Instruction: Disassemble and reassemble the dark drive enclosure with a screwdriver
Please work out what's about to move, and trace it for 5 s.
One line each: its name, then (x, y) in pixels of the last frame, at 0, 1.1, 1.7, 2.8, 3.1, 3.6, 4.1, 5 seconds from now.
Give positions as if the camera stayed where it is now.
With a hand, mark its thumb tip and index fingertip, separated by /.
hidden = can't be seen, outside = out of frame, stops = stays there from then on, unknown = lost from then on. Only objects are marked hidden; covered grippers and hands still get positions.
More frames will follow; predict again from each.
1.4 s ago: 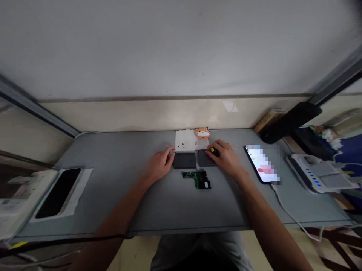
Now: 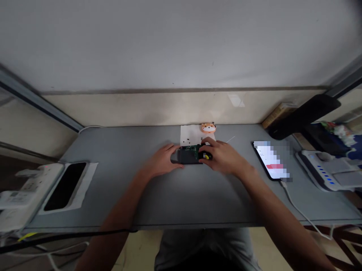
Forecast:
black and yellow screwdriver: (208, 156) (233, 145) (220, 140) (219, 145) (219, 144) (220, 146) (219, 146) (210, 138)
dark enclosure base tray: (187, 157) (195, 157) stops
left hand: (184, 167)/(183, 149) (201, 167)/(203, 149) (200, 163)/(201, 149) (192, 147)/(192, 148) (193, 150)/(194, 152) (200, 166)/(200, 149) (200, 164)/(200, 148) (199, 163)/(201, 152)
right hand: (201, 161)/(199, 154) (237, 134)/(226, 141) (219, 134)/(217, 140) (220, 136)/(215, 147) (219, 138)/(219, 142) (218, 139)/(217, 145) (216, 139)/(216, 145) (200, 134)/(208, 142)

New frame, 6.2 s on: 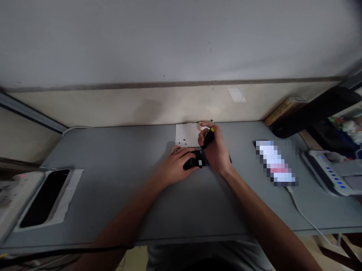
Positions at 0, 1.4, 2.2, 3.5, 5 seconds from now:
black and yellow screwdriver: (208, 139) (211, 139) (210, 139) (215, 137) (210, 137)
left hand: (197, 166)/(196, 160) (195, 165)/(195, 159) (195, 165)/(195, 160) (194, 166)/(197, 159) (184, 149)/(185, 149)
right hand: (217, 126)/(202, 130) (224, 124)/(212, 131) (220, 126)/(208, 132) (207, 132)/(209, 135) (222, 124)/(212, 133)

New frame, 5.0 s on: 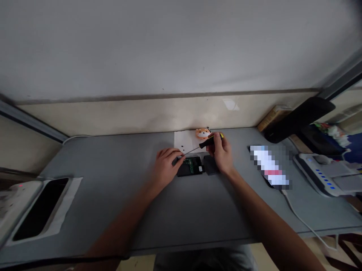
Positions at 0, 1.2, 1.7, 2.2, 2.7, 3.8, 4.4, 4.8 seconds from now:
left hand: (183, 155)/(184, 156) (183, 155)/(185, 156) (184, 155)/(185, 156) (183, 155)/(183, 155) (182, 154)/(183, 155) (174, 154)/(178, 150) (176, 160)/(183, 160) (179, 159)/(182, 162)
right hand: (216, 131)/(208, 139) (215, 135)/(209, 140) (217, 133)/(210, 139) (219, 132)/(211, 139) (220, 132)/(212, 138) (213, 136)/(208, 140) (206, 140)/(203, 144) (201, 142)/(201, 145)

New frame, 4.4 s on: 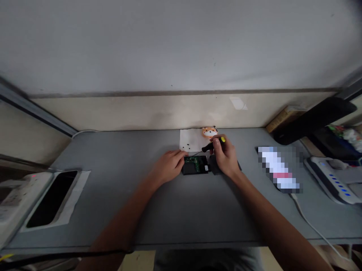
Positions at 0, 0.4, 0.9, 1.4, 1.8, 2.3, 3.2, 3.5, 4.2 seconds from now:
black and yellow screwdriver: (209, 147) (208, 146) (194, 144) (197, 144) (200, 146) (198, 145) (202, 145) stops
right hand: (214, 139)/(210, 142) (209, 140)/(208, 144) (188, 134)/(193, 139) (198, 130)/(198, 139) (203, 128)/(203, 143) (196, 125)/(197, 142) (205, 122)/(209, 140) (204, 123)/(207, 140) (204, 126)/(205, 138)

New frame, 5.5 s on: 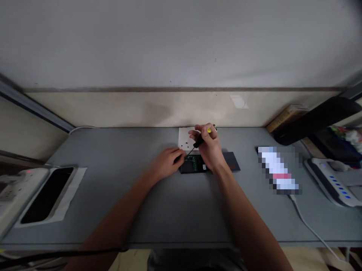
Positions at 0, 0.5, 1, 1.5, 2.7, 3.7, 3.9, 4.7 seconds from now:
black and yellow screwdriver: (199, 142) (197, 142) (198, 143) (200, 143) (235, 166) (227, 140) (223, 143) (221, 146)
dark enclosure cover with red lettering: (226, 162) (226, 162) (226, 162) (226, 162) (222, 163) (199, 162) (201, 164) (201, 156)
left hand: (183, 155)/(186, 158) (184, 155)/(186, 157) (184, 155)/(187, 157) (184, 155)/(187, 157) (182, 174)/(191, 156) (189, 174)/(193, 155) (190, 175)/(193, 157) (187, 156)/(190, 160)
right hand: (204, 125)/(203, 133) (201, 125)/(201, 133) (202, 126)/(201, 135) (201, 128)/(205, 135) (230, 173)/(220, 158) (238, 126)/(222, 135) (236, 127)/(221, 141) (237, 128)/(224, 143)

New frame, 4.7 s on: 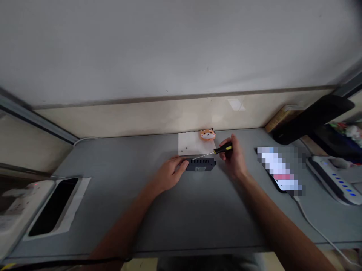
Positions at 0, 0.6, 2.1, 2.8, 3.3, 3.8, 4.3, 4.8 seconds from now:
black and yellow screwdriver: (219, 150) (215, 154) (229, 150) (229, 152) (231, 153) (231, 151) (207, 149) (207, 149)
left hand: (186, 161)/(190, 165) (186, 167)/(191, 165) (186, 165)/(191, 165) (196, 168)/(204, 166) (194, 169)/(203, 168) (194, 169)/(206, 164) (188, 169)/(200, 164) (186, 166)/(188, 160)
right hand: (233, 132)/(222, 146) (226, 135)/(217, 150) (237, 138)/(235, 146) (237, 140)/(236, 147) (238, 139)/(235, 148) (239, 138)/(237, 147) (209, 144)/(205, 149) (211, 144)/(206, 149)

